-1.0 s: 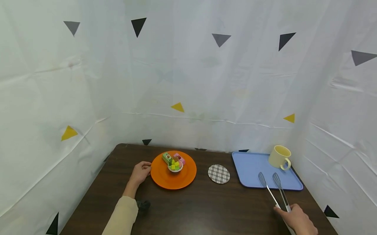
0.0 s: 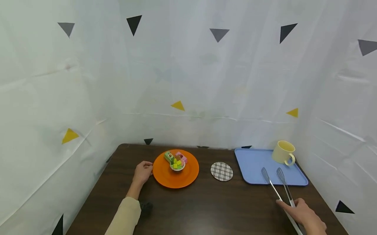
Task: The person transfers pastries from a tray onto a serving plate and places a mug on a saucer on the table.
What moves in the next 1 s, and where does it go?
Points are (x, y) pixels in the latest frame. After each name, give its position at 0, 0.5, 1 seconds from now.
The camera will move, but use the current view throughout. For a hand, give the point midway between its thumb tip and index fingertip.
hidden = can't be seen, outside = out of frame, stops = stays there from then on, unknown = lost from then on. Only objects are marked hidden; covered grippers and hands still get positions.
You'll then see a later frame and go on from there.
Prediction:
left hand: (156, 163) (161, 155) (189, 146)
right hand: (285, 201) (292, 185) (294, 166)

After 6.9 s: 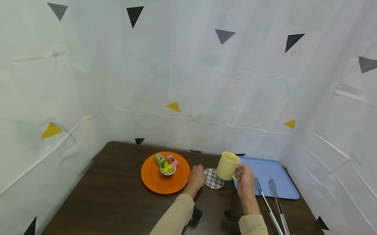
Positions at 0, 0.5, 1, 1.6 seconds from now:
yellow mug: (228, 166) (220, 169) (217, 169) hidden
right hand: (241, 167) (232, 170) (228, 172) unknown

